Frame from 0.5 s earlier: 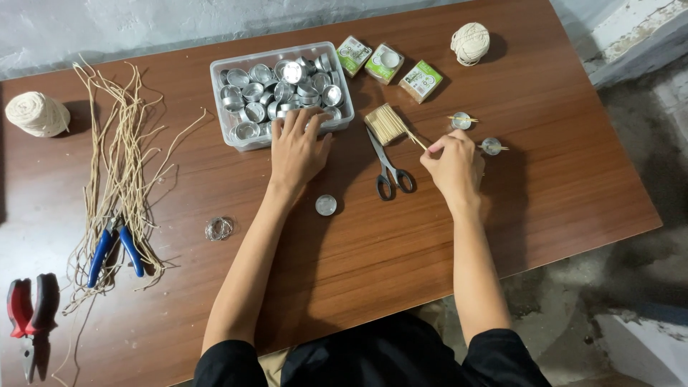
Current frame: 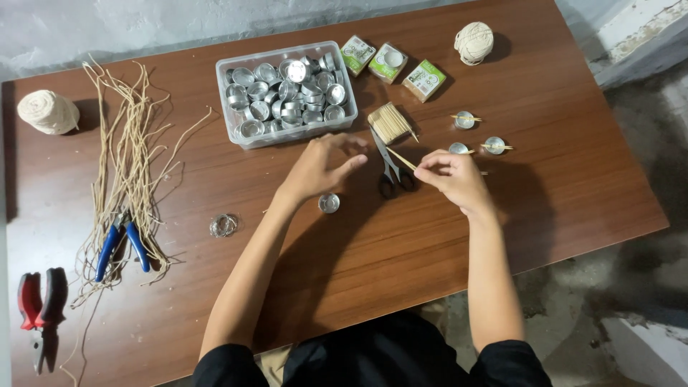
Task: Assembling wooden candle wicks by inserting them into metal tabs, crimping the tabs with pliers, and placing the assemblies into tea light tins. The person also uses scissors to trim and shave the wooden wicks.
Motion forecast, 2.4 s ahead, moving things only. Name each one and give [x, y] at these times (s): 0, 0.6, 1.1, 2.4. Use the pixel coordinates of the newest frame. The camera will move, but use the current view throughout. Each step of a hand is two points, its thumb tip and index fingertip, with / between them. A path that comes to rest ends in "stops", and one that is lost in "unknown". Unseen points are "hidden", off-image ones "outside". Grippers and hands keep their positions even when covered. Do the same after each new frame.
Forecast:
thin wooden stick: [403, 160] [339, 176] [308, 184] [328, 169]
left hand: [367, 161]/[366, 149] [327, 174]/[322, 171] [299, 185]/[297, 180] [262, 210]/[257, 208]
right hand: [416, 171]/[418, 168] [352, 187]/[349, 172] [315, 185]/[313, 181] [335, 170]/[336, 167]

